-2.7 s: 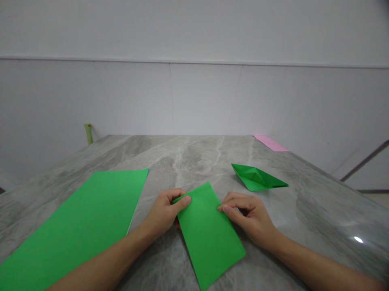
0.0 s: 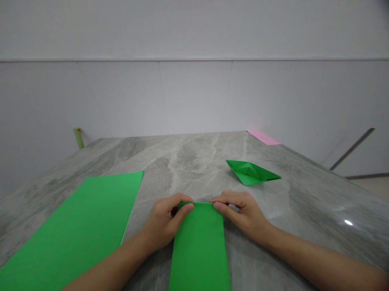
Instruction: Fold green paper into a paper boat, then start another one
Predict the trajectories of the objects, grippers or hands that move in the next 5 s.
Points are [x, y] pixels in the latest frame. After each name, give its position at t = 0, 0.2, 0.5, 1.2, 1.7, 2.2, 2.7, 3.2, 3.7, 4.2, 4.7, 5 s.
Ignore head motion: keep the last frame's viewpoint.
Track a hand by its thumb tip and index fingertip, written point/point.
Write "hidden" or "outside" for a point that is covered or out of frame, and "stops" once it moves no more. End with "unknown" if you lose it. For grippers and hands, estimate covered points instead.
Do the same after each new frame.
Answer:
small folded green paper sheet: [201, 247] [200, 248] [205, 243] [200, 232] [197, 230] [190, 216] [184, 206] [185, 208] [192, 225] [195, 232] [195, 239] [194, 239]
left hand: [192, 206]/[194, 210] [192, 208]/[193, 214] [192, 206]/[194, 215] [185, 194]/[185, 207] [181, 191]/[183, 200] [171, 183]/[173, 193] [162, 178]/[164, 189] [165, 180]/[166, 191] [178, 189]/[180, 198] [183, 193]/[184, 202] [186, 196]/[187, 206] [186, 196]/[186, 205]
right hand: [214, 204]/[210, 208] [212, 205]/[216, 216] [214, 202]/[210, 196] [219, 207]/[207, 196] [219, 206]/[206, 202] [217, 210]/[206, 212] [217, 213]/[208, 219] [225, 205]/[218, 215] [222, 209]/[209, 209] [222, 208]/[210, 211] [224, 202]/[213, 204] [225, 197]/[214, 194]

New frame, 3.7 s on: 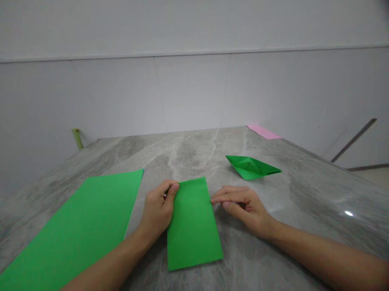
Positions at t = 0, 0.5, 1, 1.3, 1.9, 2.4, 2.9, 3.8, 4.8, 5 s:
small folded green paper sheet: [192, 220] [196, 227] [196, 233] [195, 233] [195, 231] [194, 226] [189, 215] [206, 243] [213, 221] [212, 224]
left hand: [178, 185]/[180, 194] [182, 190]/[184, 198] [186, 192]/[188, 202] [185, 192]/[187, 201] [184, 191]/[186, 199] [180, 188]/[183, 196] [172, 182]/[175, 191] [195, 203]/[194, 204] [204, 223]/[205, 221] [201, 213]/[197, 228]
right hand: [222, 204]/[209, 204] [222, 202]/[210, 206] [224, 197]/[213, 199] [225, 192]/[213, 189] [224, 198]/[211, 195] [223, 204]/[209, 204] [223, 212]/[209, 217] [214, 205]/[226, 216] [226, 183]/[234, 202] [224, 185]/[235, 204]

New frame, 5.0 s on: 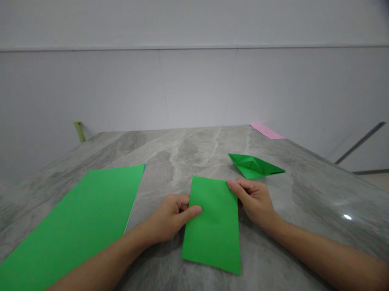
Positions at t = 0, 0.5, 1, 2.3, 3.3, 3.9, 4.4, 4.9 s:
small folded green paper sheet: [213, 221] [203, 224] [206, 224] [194, 234] hidden hidden hidden [197, 234]
left hand: [203, 210]/[198, 224] [198, 196]/[192, 214] [197, 197]/[193, 207] [191, 196]/[195, 184] unknown
right hand: [227, 182]/[237, 202] [220, 194]/[210, 186] [225, 192]/[223, 192] [215, 218]/[204, 193] [219, 197]/[216, 182] [221, 195]/[217, 180] [218, 198]/[214, 182] [219, 202]/[213, 182]

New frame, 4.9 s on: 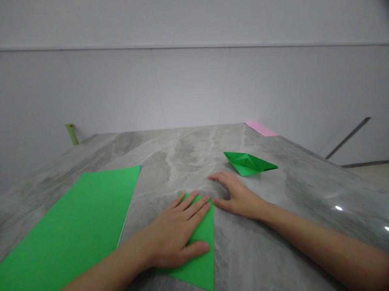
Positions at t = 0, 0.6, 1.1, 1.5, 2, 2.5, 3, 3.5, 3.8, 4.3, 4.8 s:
left hand: [208, 251]/[213, 206] [208, 276]/[213, 204] [211, 279]/[216, 211] [208, 235]/[217, 211] [208, 237]/[217, 210] [208, 237]/[216, 209] [206, 236]/[214, 211] [208, 249]/[210, 202] unknown
right hand: [215, 200]/[208, 180] [213, 207]/[207, 179] [215, 224]/[204, 183] [214, 228]/[204, 185] [213, 243]/[203, 187] [215, 269]/[199, 193] outside/[195, 200] [213, 240]/[207, 182] [214, 209]/[212, 174] [216, 196]/[215, 170] [212, 208]/[209, 201]

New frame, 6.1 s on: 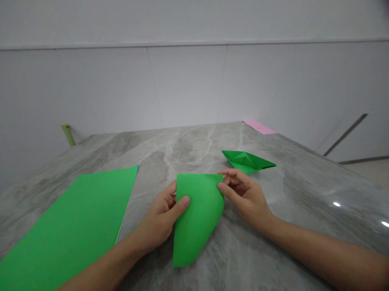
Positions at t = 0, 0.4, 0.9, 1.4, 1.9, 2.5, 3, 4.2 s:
small folded green paper sheet: [198, 214] [208, 218] [207, 221] [213, 217] [211, 228] [209, 223] [209, 228] [210, 227]
left hand: [193, 197]/[197, 186] [200, 209]/[203, 196] [201, 208]/[204, 203] [189, 211]/[195, 192] [189, 211]/[190, 202] [190, 217]/[185, 204] [189, 217]/[190, 199] [190, 225]/[190, 195]
right hand: [219, 183]/[218, 175] [217, 186]/[212, 180] [217, 189]/[218, 188] [216, 190]/[218, 192] [215, 198]/[205, 197] [215, 209]/[195, 200] [218, 223]/[193, 206] [206, 224]/[187, 212]

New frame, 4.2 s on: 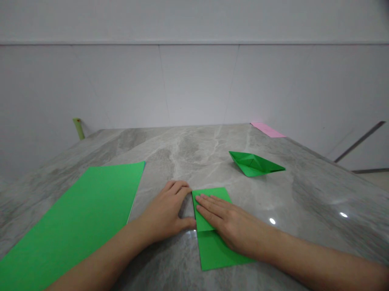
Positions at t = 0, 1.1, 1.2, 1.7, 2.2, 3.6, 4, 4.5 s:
left hand: [196, 223]/[197, 194] [203, 249]/[193, 192] [204, 252]/[193, 192] [203, 252]/[193, 192] [204, 254]/[196, 190] [204, 247]/[196, 190] [200, 223]/[197, 191] [200, 223]/[197, 190]
right hand: [212, 223]/[194, 210] [210, 223]/[197, 206] [210, 223]/[198, 206] [211, 225]/[197, 206] [209, 225]/[197, 208] [209, 229]/[196, 212] [209, 228]/[196, 214] [214, 235]/[196, 217]

